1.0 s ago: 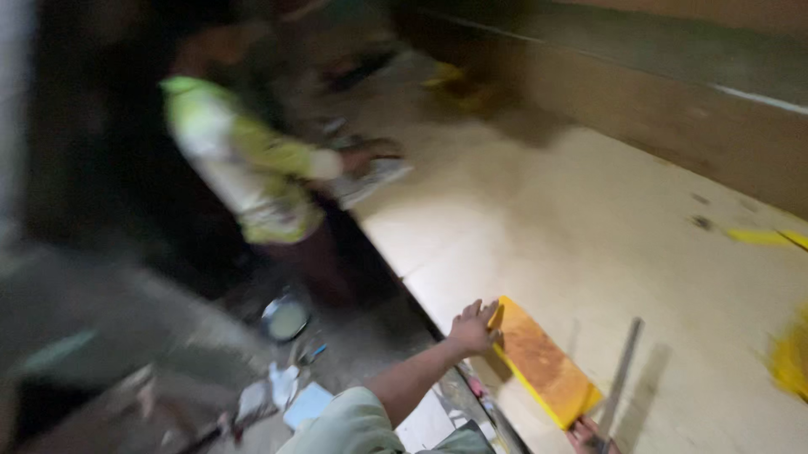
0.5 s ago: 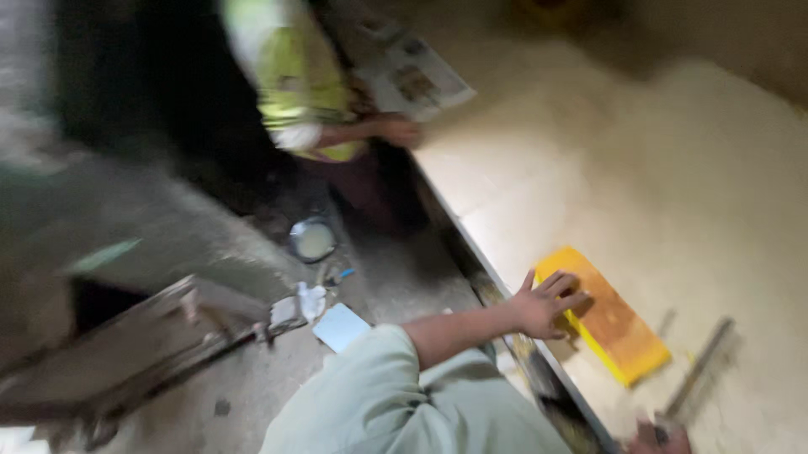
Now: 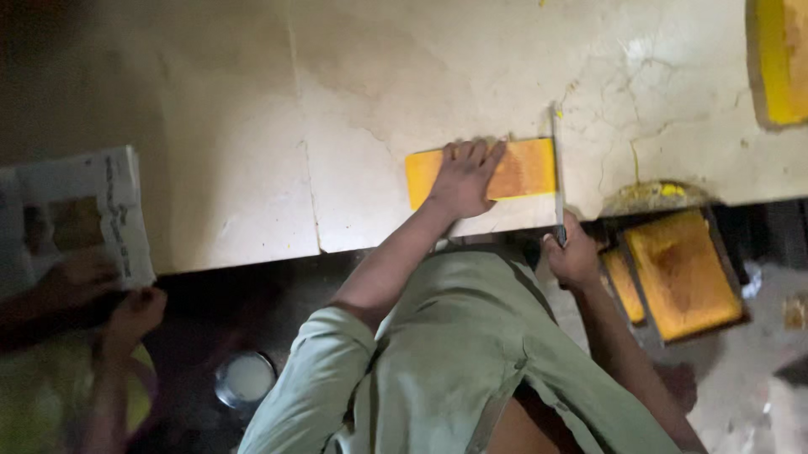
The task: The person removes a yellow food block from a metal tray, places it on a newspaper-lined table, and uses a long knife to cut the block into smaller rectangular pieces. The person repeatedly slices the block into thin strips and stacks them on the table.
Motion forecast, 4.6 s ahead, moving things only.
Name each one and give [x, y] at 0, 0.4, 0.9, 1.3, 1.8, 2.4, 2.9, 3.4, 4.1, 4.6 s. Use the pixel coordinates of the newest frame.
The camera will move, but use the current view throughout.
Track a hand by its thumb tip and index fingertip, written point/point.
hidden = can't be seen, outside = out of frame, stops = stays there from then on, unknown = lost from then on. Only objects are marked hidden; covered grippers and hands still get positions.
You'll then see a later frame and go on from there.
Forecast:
yellow cake block: [481, 173] [465, 178] [472, 176] [477, 173] [438, 174] [441, 179] [446, 174] stops
long knife: [558, 174] [535, 193] [543, 162] [536, 158] [538, 213] [518, 200] [500, 128] [501, 133] [492, 124] [496, 140]
left hand: [487, 202]/[497, 142] [519, 184]/[514, 137] [537, 168]/[530, 133] [538, 173]/[534, 131] [491, 148]/[487, 114] [505, 166]/[494, 140] [503, 164]/[492, 129] [498, 162]/[488, 126] stops
right hand: [548, 236]/[557, 208] [546, 263]/[552, 256] [548, 246]/[558, 223] [539, 231]/[545, 224] [536, 282]/[551, 267] [523, 262]/[533, 237] [519, 221]/[528, 195] [500, 208]/[513, 185] [497, 211]/[517, 180] [496, 231]/[513, 201]

